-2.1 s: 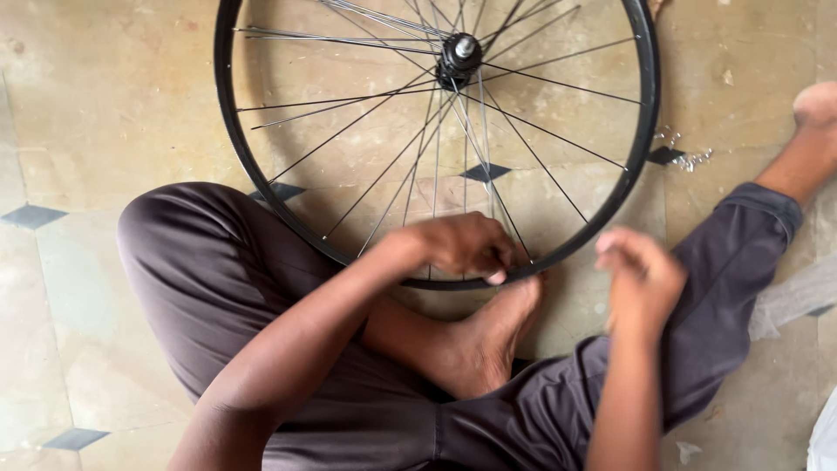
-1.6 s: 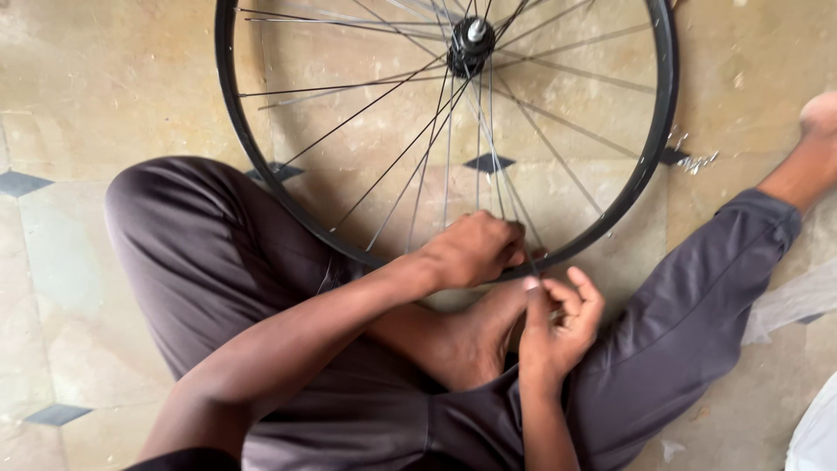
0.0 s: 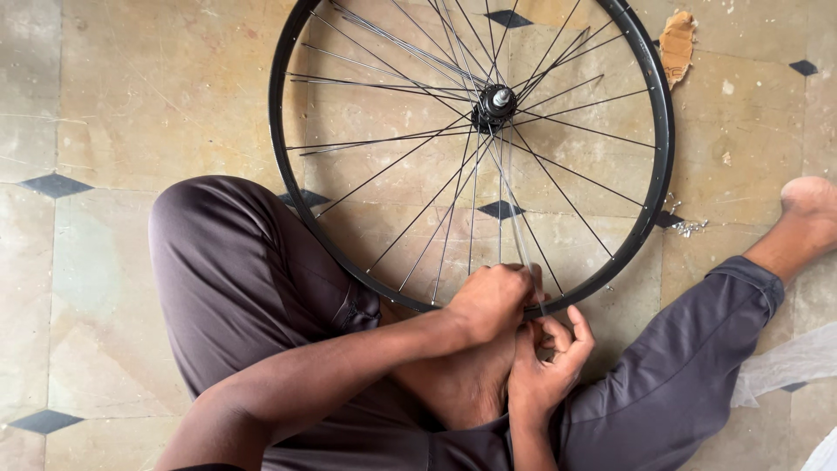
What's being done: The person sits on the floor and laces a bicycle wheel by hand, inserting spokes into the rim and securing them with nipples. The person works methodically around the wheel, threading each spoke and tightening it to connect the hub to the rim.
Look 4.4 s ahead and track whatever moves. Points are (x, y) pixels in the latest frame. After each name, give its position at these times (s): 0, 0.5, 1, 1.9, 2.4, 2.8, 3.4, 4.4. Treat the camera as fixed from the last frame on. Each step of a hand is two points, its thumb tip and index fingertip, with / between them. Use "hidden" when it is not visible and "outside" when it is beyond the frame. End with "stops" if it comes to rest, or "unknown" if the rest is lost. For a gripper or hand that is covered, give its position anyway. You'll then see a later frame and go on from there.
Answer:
left hand: (539, 303)/(528, 293) (552, 288)/(549, 284) (537, 315)/(538, 303) (525, 298)/(529, 293) (531, 298)/(526, 293) (535, 305)/(529, 292) (534, 317)/(527, 297) (534, 324)/(530, 301)
right hand: (524, 326)/(569, 311) (549, 318)/(592, 310) (543, 317)/(583, 308) (539, 320)/(579, 302) (540, 321)/(585, 304) (542, 326)/(588, 309) (542, 331)/(579, 315) (544, 334)/(578, 323)

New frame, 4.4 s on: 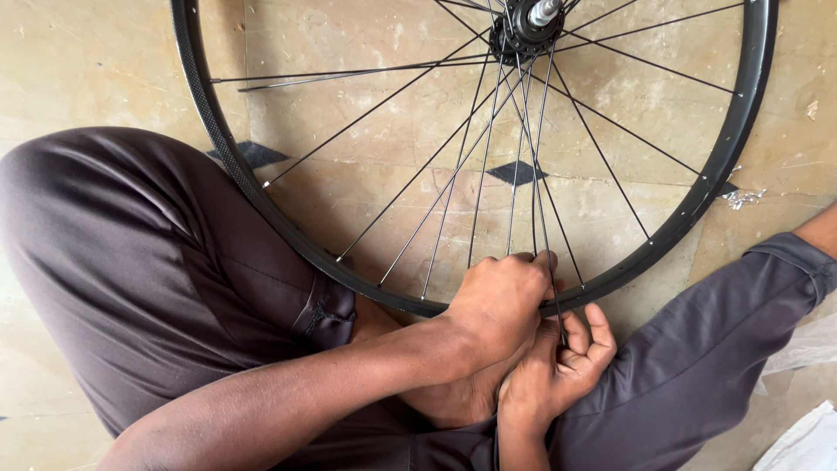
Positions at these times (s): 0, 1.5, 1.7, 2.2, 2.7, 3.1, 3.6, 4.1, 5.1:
black spoked bicycle wheel: (497, 52) (501, 35) (499, 34) (505, 30) (510, 31) (509, 26) (511, 25) (501, 45) (528, 37)
left hand: (540, 309)/(539, 281) (510, 307)/(524, 268) (509, 299)/(534, 264) (504, 298)/(535, 268) (514, 302)/(538, 270) (506, 304)/(535, 272) (509, 305)/(540, 273) (522, 310)/(541, 275) (363, 272)/(379, 251)
right hand: (550, 317)/(591, 308) (527, 289)/(560, 274) (524, 290)/(557, 273) (516, 286)/(544, 272) (510, 293)/(536, 277) (524, 292)/(541, 280) (531, 298)/(571, 283) (548, 301)/(585, 291) (539, 288)/(583, 284)

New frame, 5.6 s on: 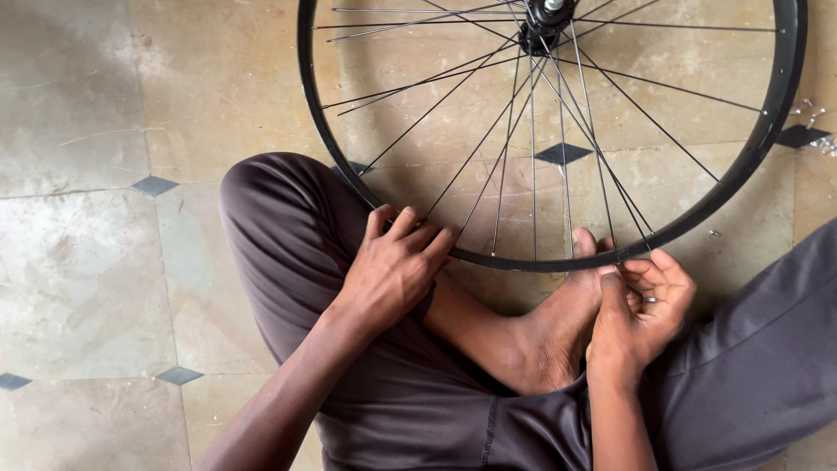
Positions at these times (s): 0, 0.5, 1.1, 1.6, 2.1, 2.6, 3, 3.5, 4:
black spoked bicycle wheel: (549, 37) (556, 29) (537, 31) (532, 31) (532, 32) (533, 40) (530, 34) (539, 31) (548, 27)
left hand: (436, 261)/(450, 237) (446, 268)/(459, 239) (447, 263)/(448, 241) (472, 274)/(479, 213) (615, 271)/(614, 256) (605, 282)/(615, 250) (608, 280)/(615, 250) (613, 282)/(620, 252) (624, 295)/(632, 273)
right hand: (608, 268)/(654, 254) (619, 268)/(658, 256) (615, 270)/(661, 256) (620, 270)/(655, 259) (742, 186)/(727, 172) (739, 202)/(724, 190) (716, 227)/(715, 220) (615, 109)/(630, 88) (569, 4)/outside

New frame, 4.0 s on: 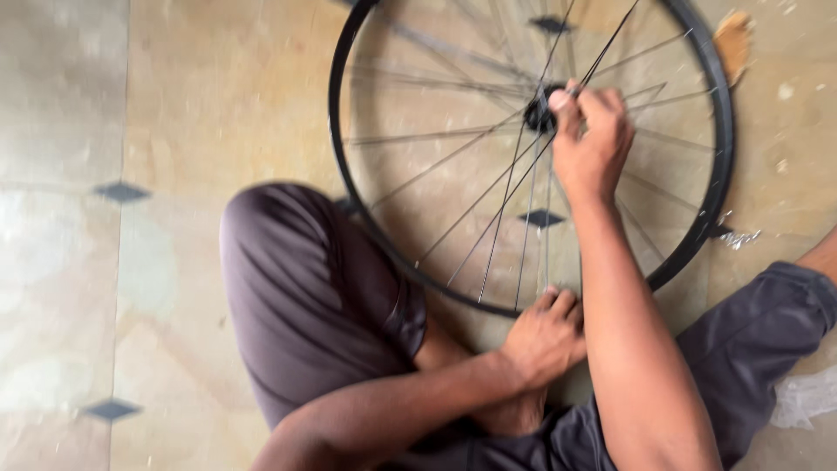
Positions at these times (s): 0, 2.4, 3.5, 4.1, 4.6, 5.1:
black spoked bicycle wheel: (536, 110) (536, 121) (535, 108) (525, 96) stops
left hand: (575, 346)/(583, 327) (416, 291)/(431, 271) (544, 323)/(559, 283) (554, 311)/(554, 298) (549, 289)/(562, 266) (563, 277)/(570, 252)
right hand: (557, 97)/(564, 87) (561, 93)/(558, 92) (596, 320)/(611, 308) (560, 311)/(565, 296) (553, 301)/(558, 294) (557, 303)/(564, 297)

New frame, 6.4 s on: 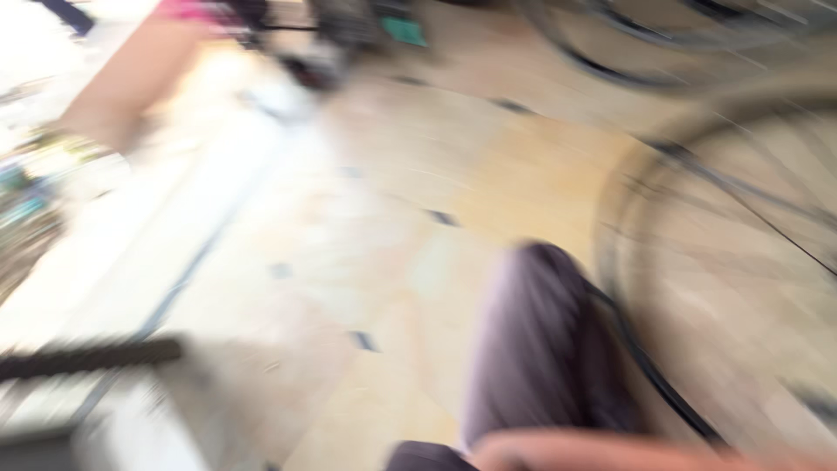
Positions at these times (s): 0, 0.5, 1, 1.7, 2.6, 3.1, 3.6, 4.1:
black spoked bicycle wheel: hidden hidden outside (834, 256) (822, 252) (808, 251) (792, 258) (795, 259)

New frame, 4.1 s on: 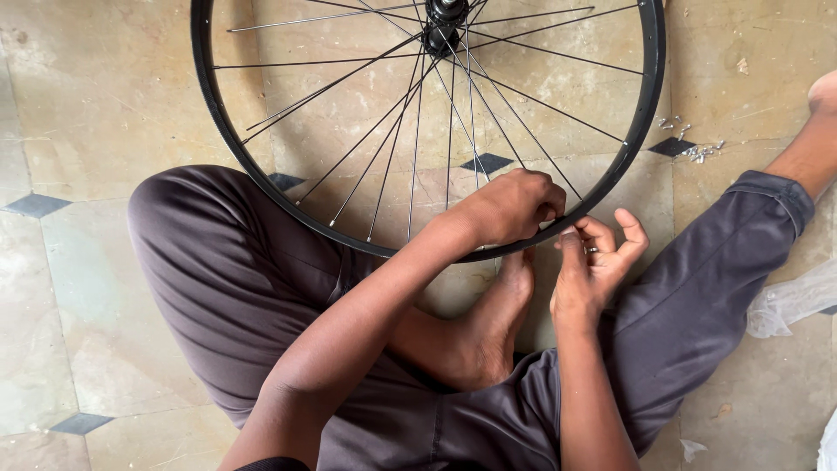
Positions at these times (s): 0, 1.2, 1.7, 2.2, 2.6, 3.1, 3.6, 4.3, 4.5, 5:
left hand: (546, 216)/(554, 215) (546, 217)/(554, 214) (538, 222)/(556, 214) (530, 225)/(544, 220) (532, 218)/(550, 214) (540, 220)/(555, 213) (537, 218)/(555, 212) (554, 221)/(576, 190) (549, 212)/(566, 188) (543, 213)/(551, 195)
right hand: (564, 233)/(616, 213) (560, 233)/(615, 216) (565, 228)/(613, 213) (558, 233)/(604, 219) (558, 233)/(604, 218) (559, 231)/(609, 217) (559, 230)/(606, 217) (557, 236)/(594, 207) (564, 233)/(598, 200) (538, 236)/(550, 223)

